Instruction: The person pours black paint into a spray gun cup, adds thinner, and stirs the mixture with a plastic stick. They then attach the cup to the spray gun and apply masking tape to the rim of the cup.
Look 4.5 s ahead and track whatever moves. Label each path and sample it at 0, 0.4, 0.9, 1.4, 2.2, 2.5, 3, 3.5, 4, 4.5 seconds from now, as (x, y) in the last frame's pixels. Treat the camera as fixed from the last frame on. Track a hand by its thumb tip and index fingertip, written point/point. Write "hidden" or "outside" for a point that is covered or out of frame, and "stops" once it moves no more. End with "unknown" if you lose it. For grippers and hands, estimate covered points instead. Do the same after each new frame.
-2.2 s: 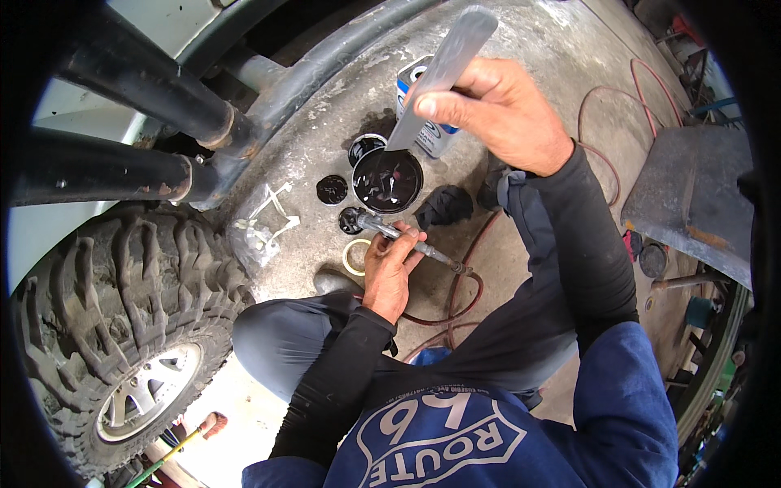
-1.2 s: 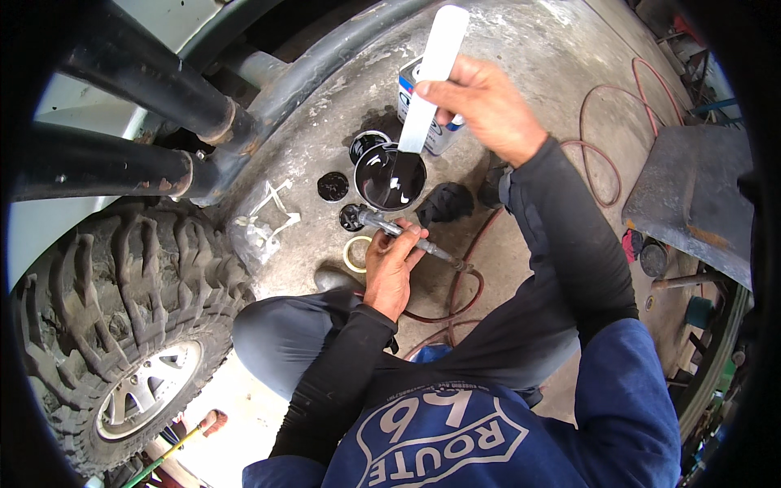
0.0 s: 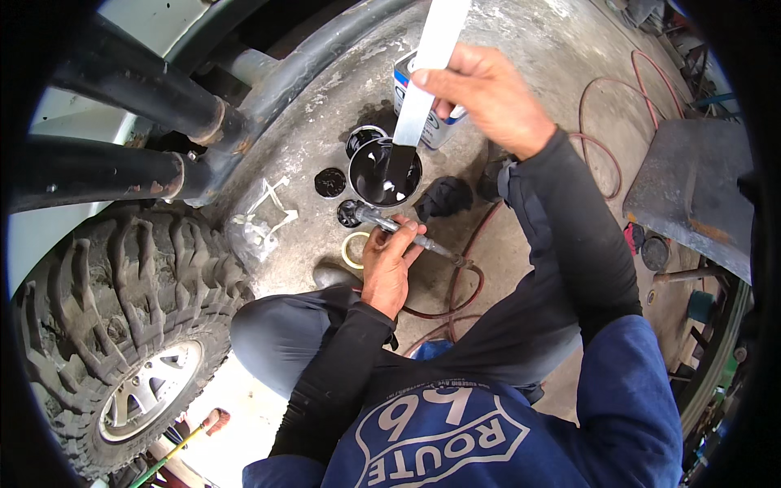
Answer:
flat grey stirring stick: (421, 91) (394, 109) (466, 59) (489, 55) (484, 57) stops
right hand: (414, 78)/(409, 88) (387, 115)/(393, 114) (518, 37)/(497, 25) (559, 39)/(531, 18) (557, 43)/(523, 19) (553, 43)/(523, 22) (542, 53)/(517, 26) stops

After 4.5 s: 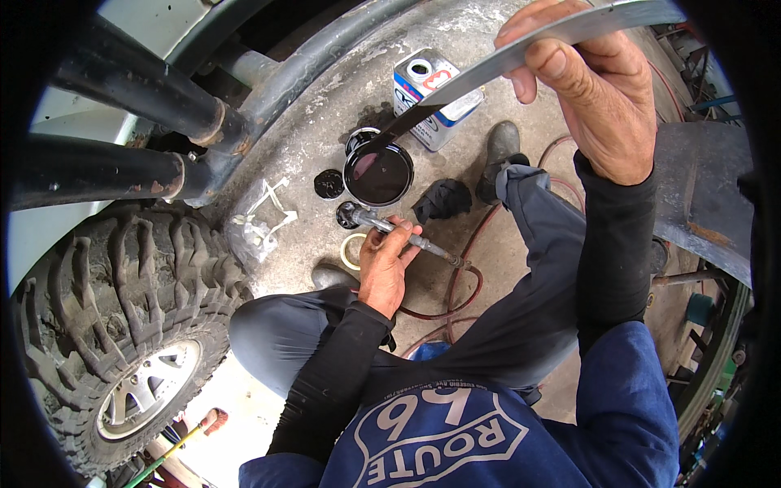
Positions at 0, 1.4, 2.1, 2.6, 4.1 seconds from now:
flat grey stirring stick: (482, 71) (479, 75) (455, 75) (421, 70) (384, 123)
spray gun with metal cup: (376, 207) (376, 209) (375, 209) (350, 226) (323, 253)
left hand: (403, 225)/(400, 220) (403, 225)/(401, 219) (403, 226)/(400, 220) (368, 239)/(375, 230) (341, 264)/(347, 250)
right hand: (540, 64)/(517, 40) (534, 68)/(510, 47) (503, 51)/(484, 44) (449, 39)/(449, 51) (341, 227)/(326, 222)

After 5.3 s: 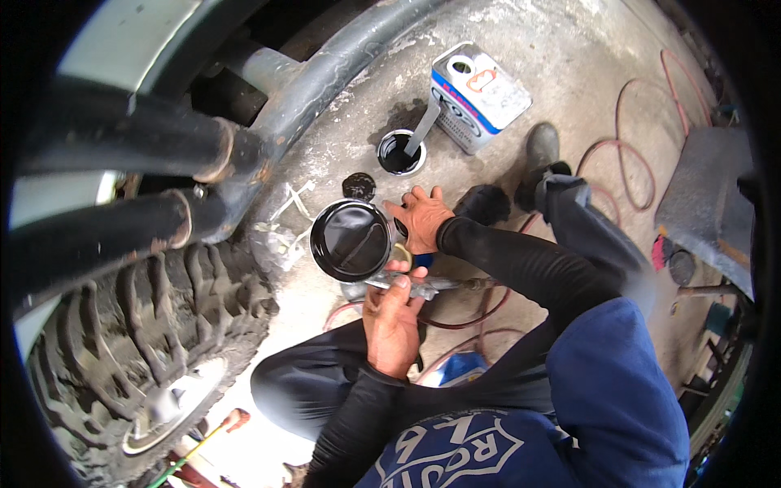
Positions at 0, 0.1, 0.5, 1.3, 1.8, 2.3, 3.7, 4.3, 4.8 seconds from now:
spray gun with metal cup: (371, 266) (379, 261) (389, 246) (390, 250) (398, 247) (400, 247) (405, 250) (407, 244) (399, 249)
round metal cup lid: (402, 227) (411, 218) (327, 327) (288, 401) (266, 418) (270, 420) (288, 390) (326, 388) (386, 269)
left hand: (399, 280)/(398, 264) (403, 278)/(403, 264) (418, 267)/(414, 255) (422, 264)/(417, 255) (426, 263)/(421, 249) (427, 265)/(422, 248) (439, 262)/(429, 257) (433, 263)/(429, 252) (425, 261)/(422, 251)
right hand: (413, 241)/(390, 203) (425, 229)/(405, 189) (431, 199)/(417, 116) (430, 255)/(408, 211) (417, 255)/(377, 199) (410, 255)/(364, 206) (430, 251)/(371, 209) (437, 223)/(367, 153) (404, 227)/(394, 188)

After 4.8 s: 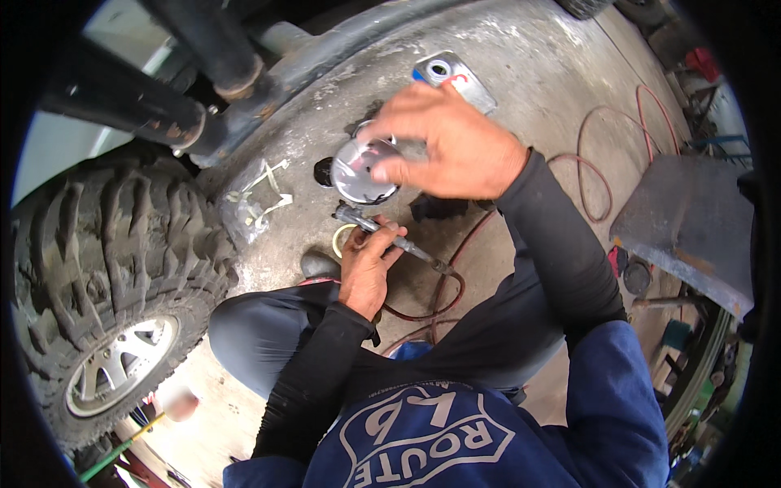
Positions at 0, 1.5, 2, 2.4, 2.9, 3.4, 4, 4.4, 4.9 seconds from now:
spray gun with metal cup: (365, 212) (363, 197) (358, 205) (419, 155) (395, 201) (393, 209) (398, 202) (396, 200) (395, 160)
round metal cup lid: (365, 171) (360, 147) (392, 146) (418, 147) (404, 166) (406, 164) (408, 161) (404, 148) (397, 142)
dark grey rag: (437, 207) (424, 146) (380, 170) (401, 136) (411, 170) (394, 162) (439, 159) (458, 176) (395, 213)
left hand: (387, 224)/(385, 218) (384, 208)/(387, 202) (393, 207)/(391, 199) (393, 216)/(395, 196) (416, 218)/(413, 213) (418, 220)/(415, 215) (418, 220)/(416, 216) (413, 216)/(418, 213) (403, 213)/(407, 205)
right hand: (377, 166)/(372, 138) (418, 159)/(419, 152) (375, 206)/(393, 188) (330, 182)/(338, 175) (386, 129)/(390, 105) (433, 214)/(385, 174) (463, 167)/(463, 135) (453, 163)/(454, 151) (385, 229)/(390, 214)

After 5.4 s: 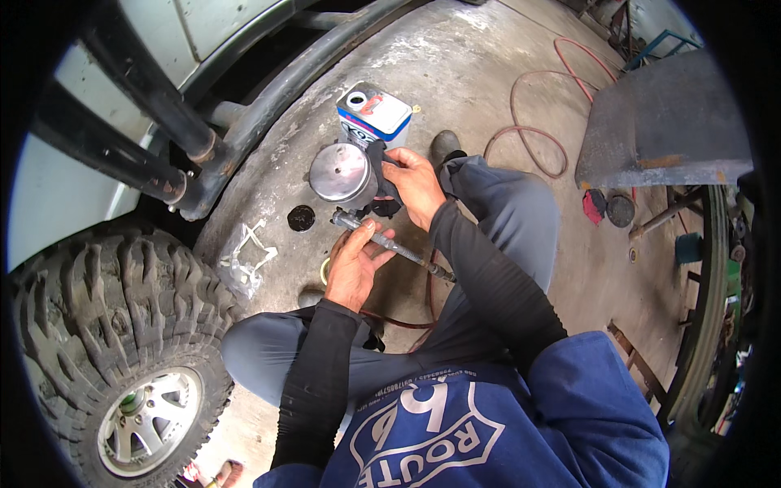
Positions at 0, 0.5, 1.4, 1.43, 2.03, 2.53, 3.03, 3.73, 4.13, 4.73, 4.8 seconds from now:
spray gun with metal cup: (351, 211) (368, 212) (365, 218) (363, 215) (366, 217) (367, 216) (383, 205) (428, 225) (417, 221) stops
round metal cup lid: (339, 172) (371, 172) (367, 171) (366, 167) (363, 175) (372, 175) (404, 167) (485, 215) (472, 212) (478, 215) (479, 216)
dark grey rag: (381, 168) (385, 144) (396, 189) (399, 181) (370, 164) (385, 161) (400, 116) (401, 225) (394, 220) stops
left hand: (364, 225)/(372, 222) (383, 227)/(387, 225) (385, 227)/(388, 224) (384, 226)/(388, 223) (385, 223)/(390, 224) (391, 225)/(393, 225) (404, 234)/(397, 227) (444, 269)/(427, 252) (438, 261)/(425, 250) stops
right hand: (379, 165)/(376, 162) (358, 139)/(352, 143) (429, 182)/(411, 179) (424, 169)/(406, 166) (359, 187)/(338, 170) (361, 188)/(348, 167) (381, 111)/(376, 110) (375, 231)/(381, 232) (366, 221)/(375, 220) stops

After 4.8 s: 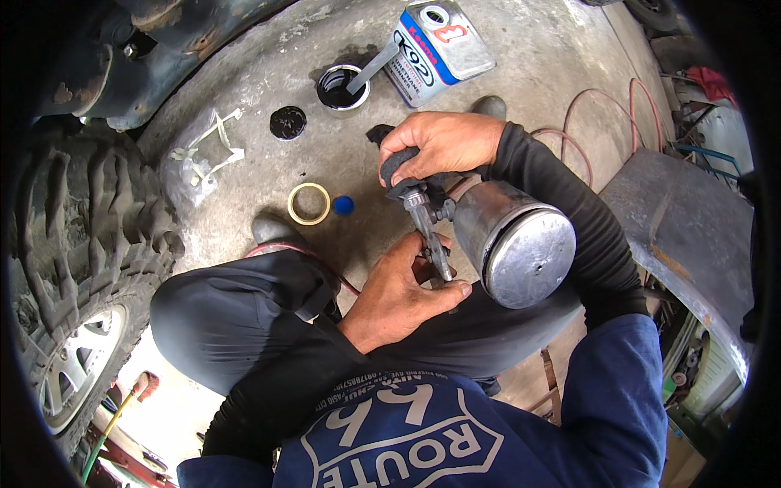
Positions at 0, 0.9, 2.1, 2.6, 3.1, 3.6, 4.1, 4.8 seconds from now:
spray gun with metal cup: (461, 220) (446, 210) (435, 197) (416, 201) (361, 193) (326, 169) (347, 189) (382, 144)
round metal cup lid: (531, 257) (512, 226) (504, 208) (494, 219) (398, 220) (339, 94) (367, 74) (403, 65)
dark grey rag: (403, 168) (412, 166) (378, 147) (378, 147) (378, 147) (378, 147) (378, 147) hidden
roll of masking tape: (309, 204) (309, 204) (309, 204) (309, 204) (307, 208) (396, 143) (669, 213) (747, 197)
left hand: (465, 289)/(445, 250) (458, 271)/(438, 234) (450, 261)/(432, 226) (441, 268)/(417, 229) (397, 262)/(374, 226) (352, 212)/(361, 195) (348, 238)/(368, 217) (373, 186)/(390, 172)
right hand: (396, 184)/(389, 176) (409, 176)/(388, 171) (414, 111)/(414, 104) (374, 189)/(346, 177) (329, 222)/(311, 216) (400, 156)/(396, 141) (654, 172)/(616, 141) (722, 179)/(693, 147)

